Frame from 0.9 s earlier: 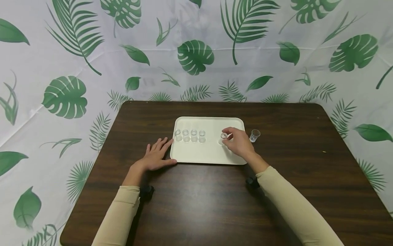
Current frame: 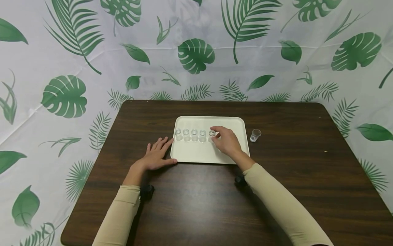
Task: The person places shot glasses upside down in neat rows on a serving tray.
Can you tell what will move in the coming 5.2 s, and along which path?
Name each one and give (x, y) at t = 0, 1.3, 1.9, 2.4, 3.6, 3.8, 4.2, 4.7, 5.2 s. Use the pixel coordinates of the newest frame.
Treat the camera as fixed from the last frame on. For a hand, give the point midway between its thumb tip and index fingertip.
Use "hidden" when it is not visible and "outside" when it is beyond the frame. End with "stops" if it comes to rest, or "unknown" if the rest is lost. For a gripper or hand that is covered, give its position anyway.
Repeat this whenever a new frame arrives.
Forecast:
clear shot glass: (255, 135) (255, 135) (255, 135) (255, 135) (259, 134) (261, 134) (255, 126) (243, 132) (230, 136)
right hand: (213, 133) (224, 129) (267, 125) (262, 136) (260, 137) (261, 136) (258, 129) (245, 130) (230, 134)

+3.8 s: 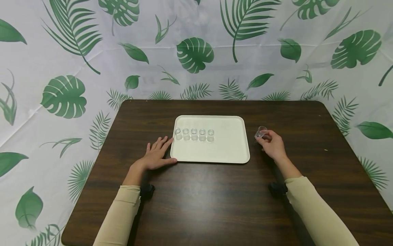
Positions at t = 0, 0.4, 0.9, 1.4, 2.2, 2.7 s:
clear shot glass: (261, 133) (254, 126) (243, 131) (230, 135) (221, 136) (219, 136)
right hand: (260, 135) (258, 128) (245, 130) (230, 133) (222, 132) (220, 132)

